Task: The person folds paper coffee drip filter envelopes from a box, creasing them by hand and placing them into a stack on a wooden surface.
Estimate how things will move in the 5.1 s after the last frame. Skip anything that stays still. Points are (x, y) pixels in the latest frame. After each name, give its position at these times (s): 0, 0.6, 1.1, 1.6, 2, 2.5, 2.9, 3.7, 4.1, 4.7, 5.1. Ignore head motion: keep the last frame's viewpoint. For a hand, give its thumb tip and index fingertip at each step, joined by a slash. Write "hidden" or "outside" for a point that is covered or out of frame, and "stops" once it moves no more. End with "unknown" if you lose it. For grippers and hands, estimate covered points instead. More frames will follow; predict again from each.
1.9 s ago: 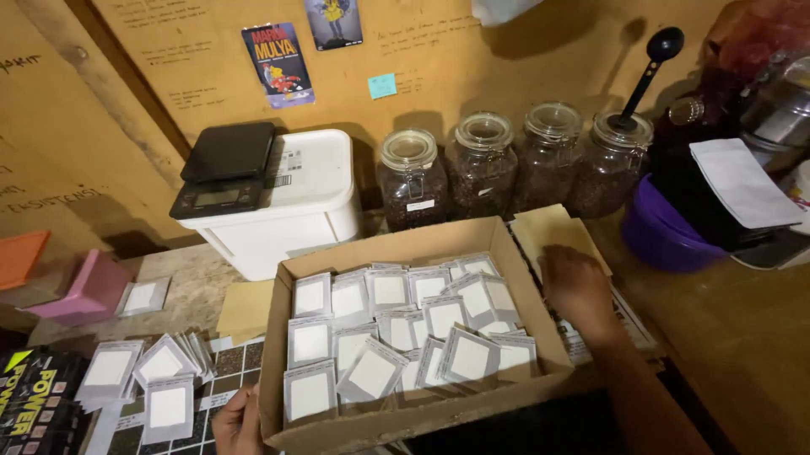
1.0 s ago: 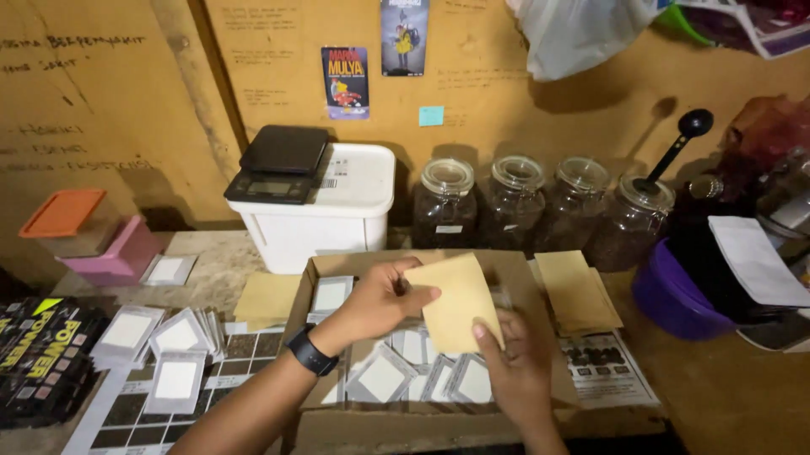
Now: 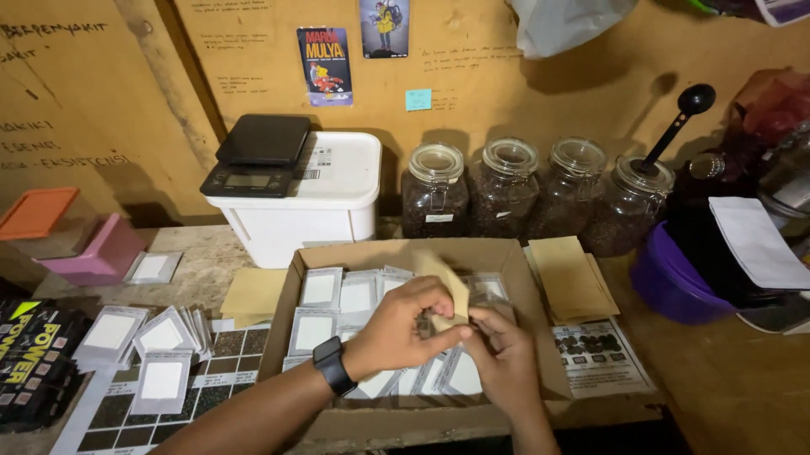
brown paper envelope: (444, 291) (445, 299) (443, 299) (439, 284) (430, 287) (404, 325) (410, 328) (394, 334) (397, 338) (379, 341) (376, 338)
left hand: (469, 332)/(446, 321) (457, 320)/(448, 318) (455, 318)/(449, 325) (455, 328)/(448, 333) (442, 352)/(437, 361) (418, 370)/(417, 381) (401, 344)/(415, 319) (394, 331)/(373, 294) (392, 336)/(384, 290) (359, 318)/(365, 299) (350, 316)/(362, 309)
right hand: (459, 328)/(452, 314) (454, 334)/(451, 313) (457, 331)/(451, 315) (456, 336)/(458, 313) (447, 348)/(444, 331) (443, 359)/(443, 363) (453, 367)/(437, 346) (437, 373)/(436, 365) (413, 390)/(415, 358) (458, 381)/(447, 365) (478, 397)/(476, 360)

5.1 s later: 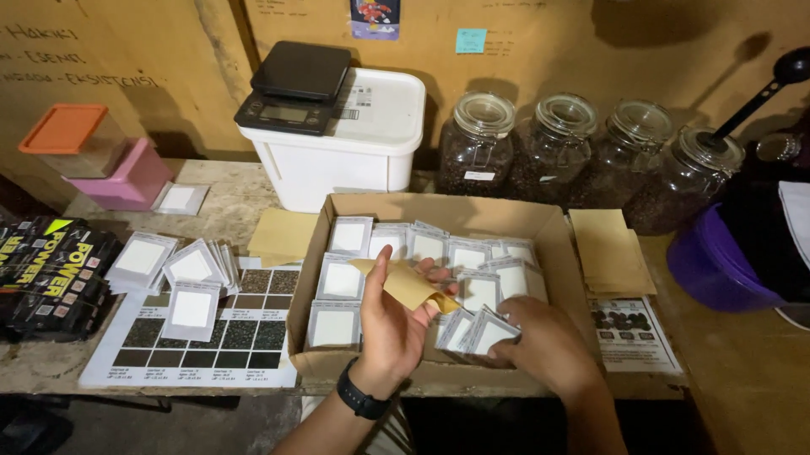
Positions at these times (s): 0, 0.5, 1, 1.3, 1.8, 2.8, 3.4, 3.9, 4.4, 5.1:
brown paper envelope: (406, 284) (405, 283) (406, 285) (408, 286) (411, 288) (411, 282) (413, 281) (414, 284) (419, 285) (458, 297)
white drip coffee filter sachet: (492, 336) (505, 323) (487, 334) (486, 337) (483, 330) (466, 313) (450, 322) (434, 320) hidden hidden
left hand: (384, 259)/(394, 254) (378, 260)/(394, 254) (383, 261)/(393, 253) (383, 259)/(393, 252) (385, 262)/(394, 246) (402, 262)/(390, 233) (393, 252)/(407, 247) (389, 253)/(413, 258) (394, 252)/(413, 253) (420, 268)/(450, 257)
right hand: (497, 353)/(498, 318) (510, 323)/(518, 317) (488, 335)/(500, 338) (489, 342)/(502, 344) (492, 332)/(498, 344) (464, 325)/(466, 323) (473, 321)/(459, 315) (459, 317)/(443, 305) (433, 331)/(437, 309) (486, 318)/(469, 300)

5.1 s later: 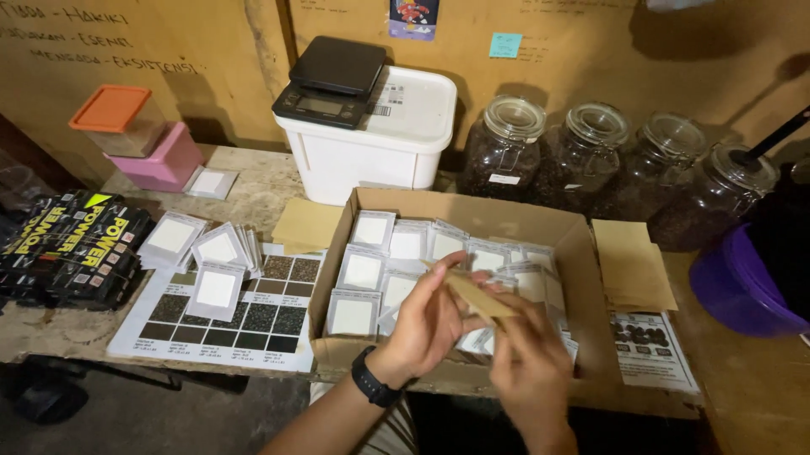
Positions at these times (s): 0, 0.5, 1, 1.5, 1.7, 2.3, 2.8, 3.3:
brown paper envelope: (478, 297) (534, 320) (488, 306) (484, 320) (499, 298) (497, 288) (496, 301) (489, 301)
left hand: (443, 266)/(472, 258) (521, 353)/(517, 309) (495, 306)/(497, 285) (479, 292)/(463, 329) (505, 336)/(508, 304) (495, 317)/(500, 316) (497, 328)/(505, 320) (496, 327)/(491, 346)
right hand: (506, 320)/(490, 301) (556, 306)/(551, 298) (511, 305)/(525, 336) (497, 322)/(488, 339) (514, 305)/(500, 301) (506, 319)/(502, 343) (499, 325)/(490, 343) (498, 325)/(502, 346)

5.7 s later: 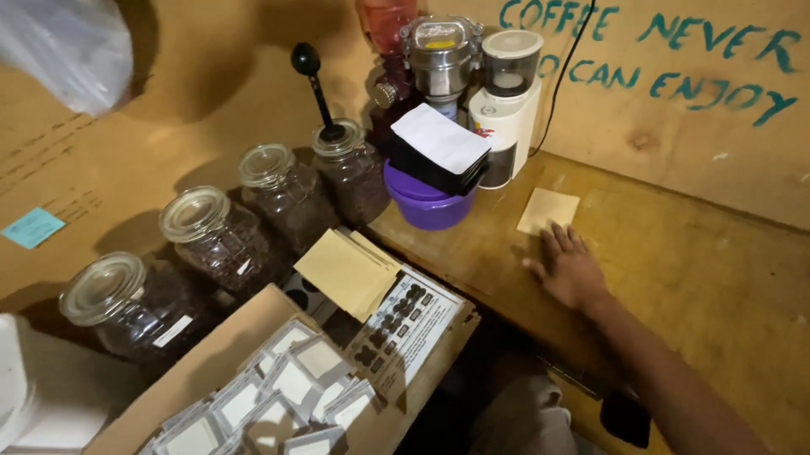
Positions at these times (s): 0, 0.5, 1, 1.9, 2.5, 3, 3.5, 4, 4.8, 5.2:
brown paper envelope: (548, 212) (554, 170) (541, 184) (476, 275) (476, 275) (476, 275) (476, 275) hidden hidden hidden
brown paper envelope: (344, 272) (344, 272) (344, 272) (344, 272) (337, 279) (295, 314) outside outside outside outside
right hand: (525, 260)/(543, 225) (521, 213)/(538, 188) (531, 217)/(551, 194) (364, 319)/(330, 288) (352, 313)/(346, 303) (329, 302)/(340, 330) outside/(241, 419) outside outside outside

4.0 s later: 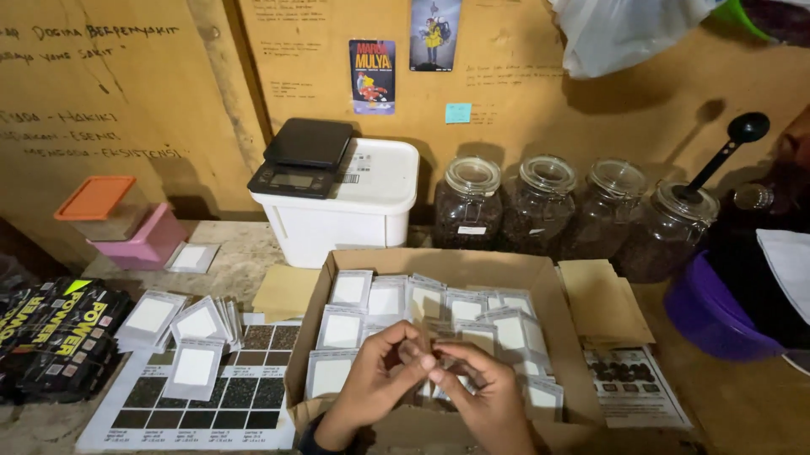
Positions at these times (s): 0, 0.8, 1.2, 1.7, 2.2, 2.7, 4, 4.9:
brown paper envelope: (424, 339) (420, 334) (429, 343) (449, 333) (434, 339) (431, 350) (435, 341) (420, 371)
left hand: (437, 358)/(430, 362) (439, 366)/(433, 372) (444, 373)/(438, 369) (407, 330)/(396, 355) (434, 361)/(430, 361) (435, 364)/(435, 369) (444, 397)/(449, 398) (418, 365)/(405, 307)
right hand: (433, 372)/(433, 348) (438, 380)/(431, 356) (462, 367)/(452, 356) (499, 345)/(492, 339) (431, 380)/(433, 353) (441, 382)/(434, 362) (450, 402)/(449, 382) (424, 417)/(431, 392)

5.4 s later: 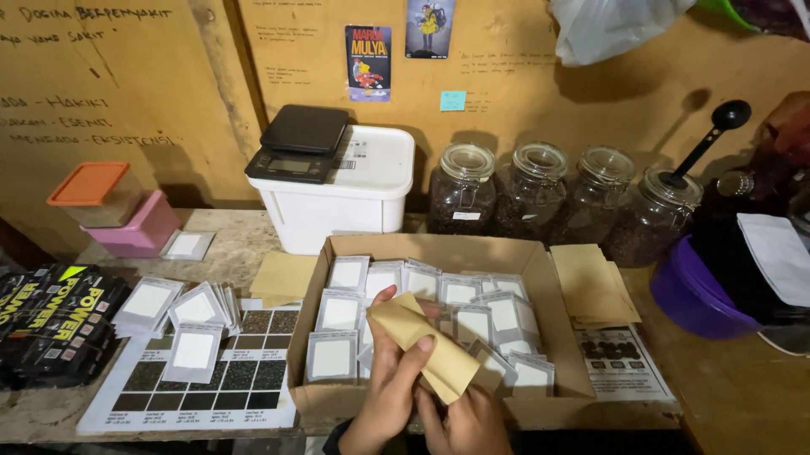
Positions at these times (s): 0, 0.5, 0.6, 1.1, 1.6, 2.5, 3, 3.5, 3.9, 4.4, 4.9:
brown paper envelope: (423, 346) (392, 321) (388, 317) (394, 321) (393, 321) (392, 317) (388, 313) (384, 314) (393, 316) (396, 316) (407, 325)
white drip coffee filter sachet: (525, 316) (524, 316) (523, 316) (522, 316) (508, 323) (454, 346) (439, 335) (442, 337) (451, 337) (444, 340) hidden
left hand: (426, 338)/(399, 289) (374, 296)/(396, 299) (367, 295)/(395, 296) (370, 297)/(388, 300) (369, 296)/(396, 298) (370, 296)/(390, 300) (368, 302)/(369, 288) (371, 307)/(367, 285) (386, 310)/(369, 281) (383, 305)/(383, 286) (395, 308)/(402, 289)
right hand: (422, 393)/(428, 363) (487, 340)/(485, 329) (499, 319)/(506, 312) (546, 329)/(524, 291) (533, 306)/(530, 291) (457, 354)/(468, 345) (455, 353)/(451, 350) (463, 355)/(456, 345) (463, 352)/(457, 339) (459, 354)/(460, 344) (412, 372)/(426, 328)

